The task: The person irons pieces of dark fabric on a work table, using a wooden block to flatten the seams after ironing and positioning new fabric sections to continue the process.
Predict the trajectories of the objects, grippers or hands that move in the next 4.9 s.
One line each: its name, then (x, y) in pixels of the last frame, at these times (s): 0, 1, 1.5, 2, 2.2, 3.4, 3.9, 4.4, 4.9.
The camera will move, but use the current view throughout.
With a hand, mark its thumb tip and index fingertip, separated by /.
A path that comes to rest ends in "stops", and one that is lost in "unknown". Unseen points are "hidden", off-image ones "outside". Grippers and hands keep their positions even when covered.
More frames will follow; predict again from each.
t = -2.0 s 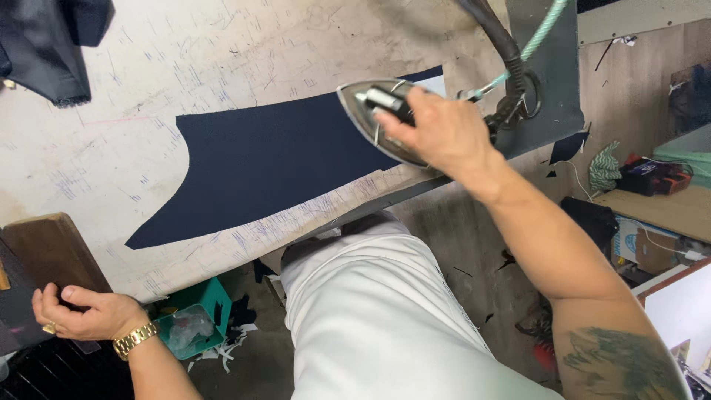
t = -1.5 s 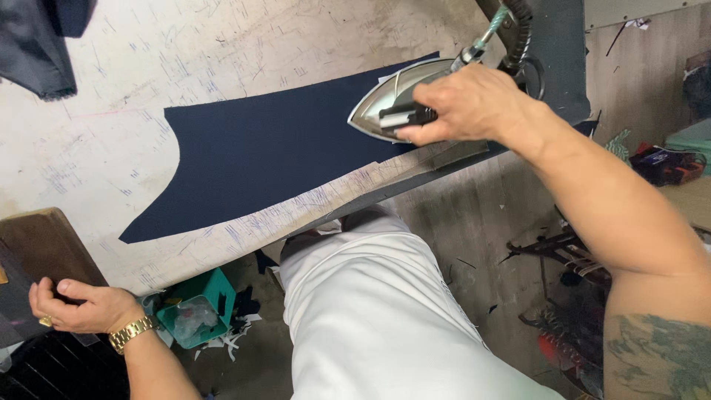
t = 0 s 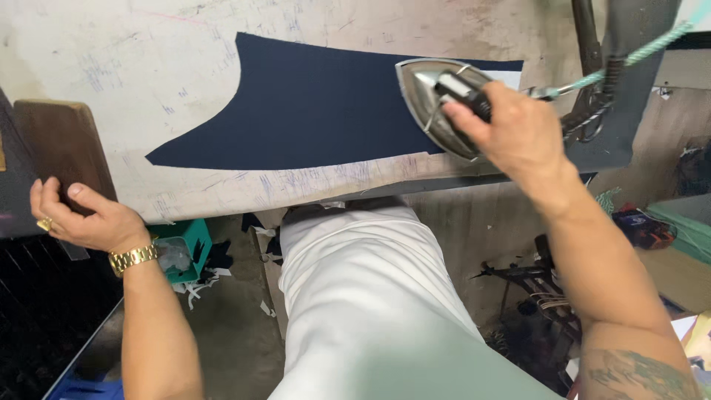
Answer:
steam iron: (453, 106) (387, 105) (285, 129) (361, 59) (351, 62) (484, 3) outside stops
dark wooden block: (64, 150) (44, 162) (34, 154) (41, 157) (58, 157) (398, 48) (106, 46) stops
navy fabric piece with white patch: (328, 111) (328, 111) (328, 111) (328, 111) (328, 111) (328, 111) (377, 106) (418, 245) (402, 375)
left hand: (70, 190)/(58, 180) (70, 187)/(59, 176) (76, 187)/(60, 172) (65, 191)/(67, 174) (73, 189)/(66, 174) (382, 101)/(369, 67) (290, 52)/(278, 16) (486, 260)/(496, 259) outside
right hand: (448, 108)/(484, 99) (302, 155)/(350, 146) (161, 196)/(190, 166) (264, 58)/(317, 69) (284, 58)/(337, 61) outside (528, 89)/(557, 79) (461, 250)/(490, 245) (357, 375)/(367, 380)

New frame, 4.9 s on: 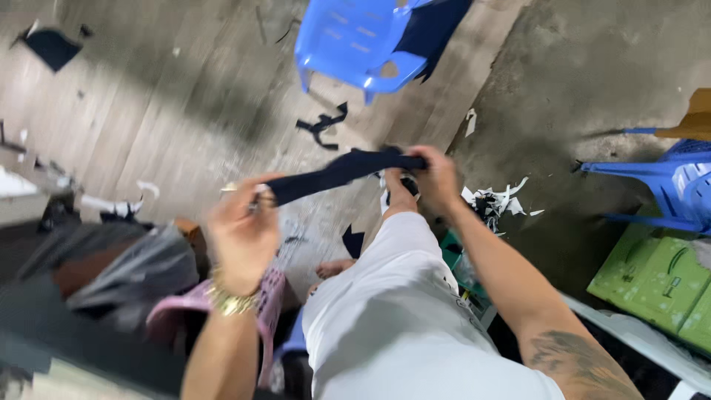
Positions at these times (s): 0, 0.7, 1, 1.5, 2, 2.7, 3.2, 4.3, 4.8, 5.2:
navy fabric piece with white patch: (339, 173) (442, 63) (442, 63) hidden hidden hidden hidden hidden hidden hidden
left hand: (260, 188)/(275, 189) (374, 107)/(367, 97) (327, 261)/(331, 249) outside outside outside outside outside outside outside
right hand: (403, 171)/(401, 153) (465, 87)/(476, 75) (516, 173)/(516, 154) (89, 264)/(103, 262) outside outside outside outside outside outside

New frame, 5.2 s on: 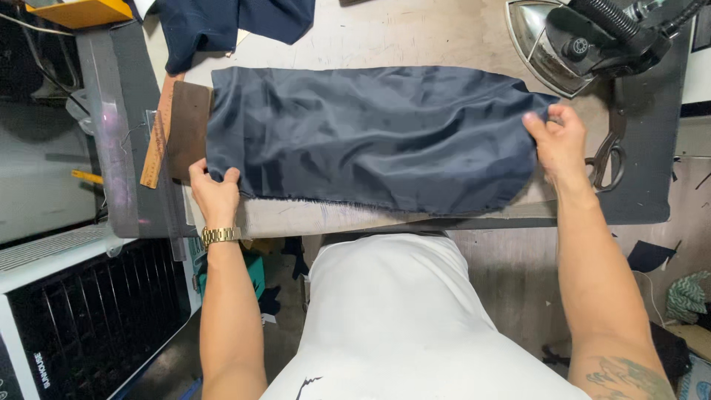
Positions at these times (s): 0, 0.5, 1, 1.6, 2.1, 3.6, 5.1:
steam iron: (567, 44) (567, 44) (554, 37) (507, 76) (253, 139) (220, 204) (270, 108)
dark wooden block: (190, 131) (190, 131) (183, 129) (251, 142) (138, 187) stops
left hand: (235, 173)/(212, 165) (224, 179)/(213, 176) (205, 141)/(178, 124) (269, 157)/(247, 134) (169, 194)/(135, 182) stops
right hand: (535, 114)/(549, 115) (585, 75)/(600, 71) (549, 22)/outside (482, 35)/(497, 44) (221, 132)/(242, 115) (184, 223)/(210, 206) (240, 84)/(273, 79)

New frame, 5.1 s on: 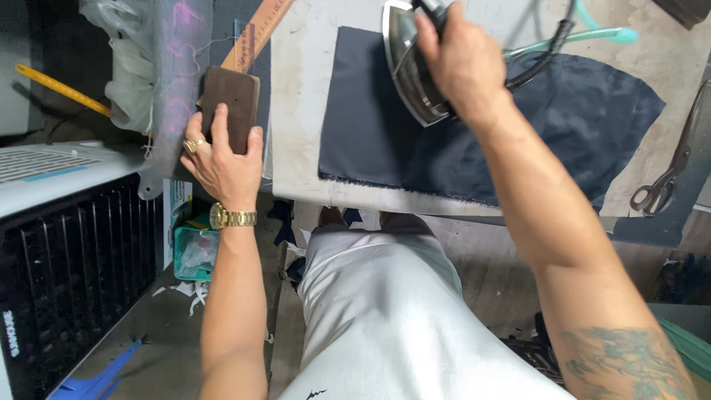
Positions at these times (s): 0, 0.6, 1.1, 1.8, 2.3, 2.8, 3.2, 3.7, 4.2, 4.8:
steam iron: (422, 61) (416, 155) (423, 122) (469, 141) (492, 127) (568, 83) (529, 180) (517, 120) (575, 93) (578, 205)
dark wooden block: (229, 111) (233, 118) (233, 114) (230, 116) (365, 102) (367, 109) (368, 107) (366, 110) (403, 127) (408, 130)
left hand: (256, 131)/(224, 107) (254, 131)/(226, 110) (253, 133)/(228, 111) (252, 133)/(226, 110) (373, 124)/(360, 97) (382, 128)/(364, 104) (382, 125)/(368, 102) (381, 126)/(366, 102) (414, 145)/(399, 126) (418, 145)/(408, 130)
right hand: (416, 23)/(448, 29) (408, 188)/(418, 158) (399, 109)/(426, 94) (452, 159)/(469, 139) (478, 110)/(504, 104) (554, 60)/(587, 62) (510, 205)/(515, 187) (505, 93)/(525, 97) (559, 75)/(587, 71) (570, 231)/(574, 209)

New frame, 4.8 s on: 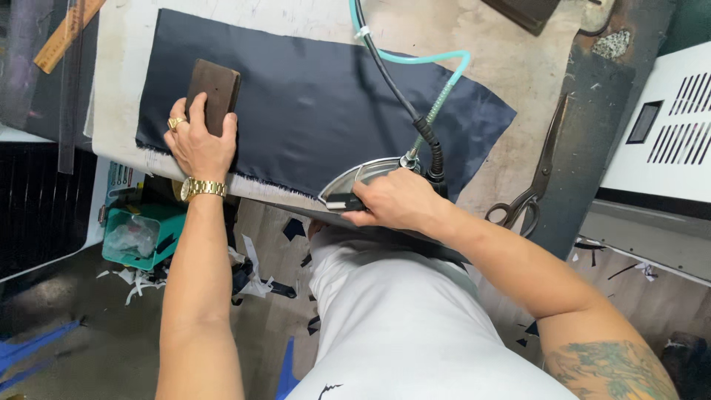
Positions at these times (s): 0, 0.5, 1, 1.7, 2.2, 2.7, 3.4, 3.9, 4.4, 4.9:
steam iron: (367, 189) (420, 66) (420, 191) (503, 101) (379, 134) (194, 90) (412, 101) (521, 98) (303, 81) (230, 121)
dark wooden block: (211, 98) (213, 99) (213, 97) (210, 98) (159, 101) (108, 85) (148, 61) (149, 66) (144, 64) (133, 59)
left hand: (234, 118)/(205, 95) (233, 119)/(206, 97) (231, 117)/(205, 95) (229, 118)/(203, 97) (187, 119)/(151, 97) (143, 107)/(105, 83) (172, 86)/(144, 57) (168, 86)/(142, 60) (166, 89)/(136, 58) (156, 85)/(127, 57)
right hand: (347, 214)/(371, 196) (394, 38)/(427, 36) (403, 224)/(428, 203) (498, 62)/(522, 80) (356, 132)/(378, 117) (150, 70)/(187, 68) (405, 59)/(432, 88) (521, 53)/(543, 82) (275, 61)/(305, 50) (178, 156)/(222, 132)

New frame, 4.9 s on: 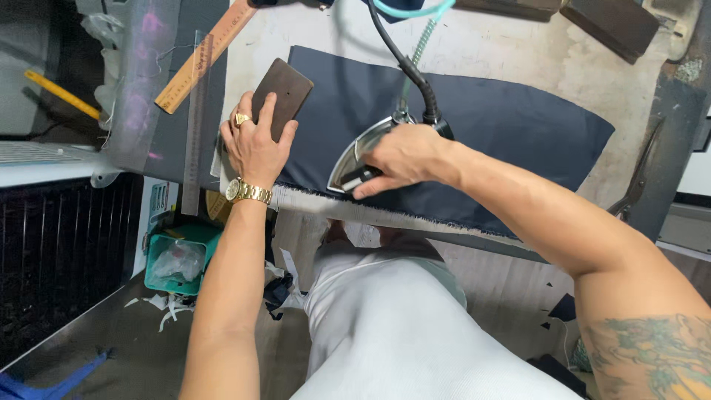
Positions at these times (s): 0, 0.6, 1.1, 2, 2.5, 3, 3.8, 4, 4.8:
steam iron: (378, 156) (491, 186) (558, 184) (646, 98) (657, 97) (657, 97) (657, 97) (657, 97) (601, 97)
dark wooden block: (278, 98) (282, 99) (442, 170) (535, 64) (500, 25) (500, 25) (500, 25) (499, 31) (350, 102)
dark satin lining fabric: (450, 133) (450, 133) (450, 133) (450, 133) (442, 160) (498, 98) (430, 145) stops
left hand: (294, 122)/(272, 95) (297, 124)/(277, 94) (434, 191)/(440, 166) (521, 91)/(540, 63) (327, 97)/(316, 72) (254, 98)/(278, 76) (362, 107)/(375, 86) (479, 65)/(497, 35) (363, 131)/(349, 107)
right hand: (356, 196)/(385, 169) (497, 169)/(518, 177) (585, 160)/(595, 174) (673, 65)/(688, 76) (547, 125)/(553, 100) (688, 194)/(682, 184) (617, 185)/(609, 193) (700, 115)/outside (604, 74)/(602, 82)

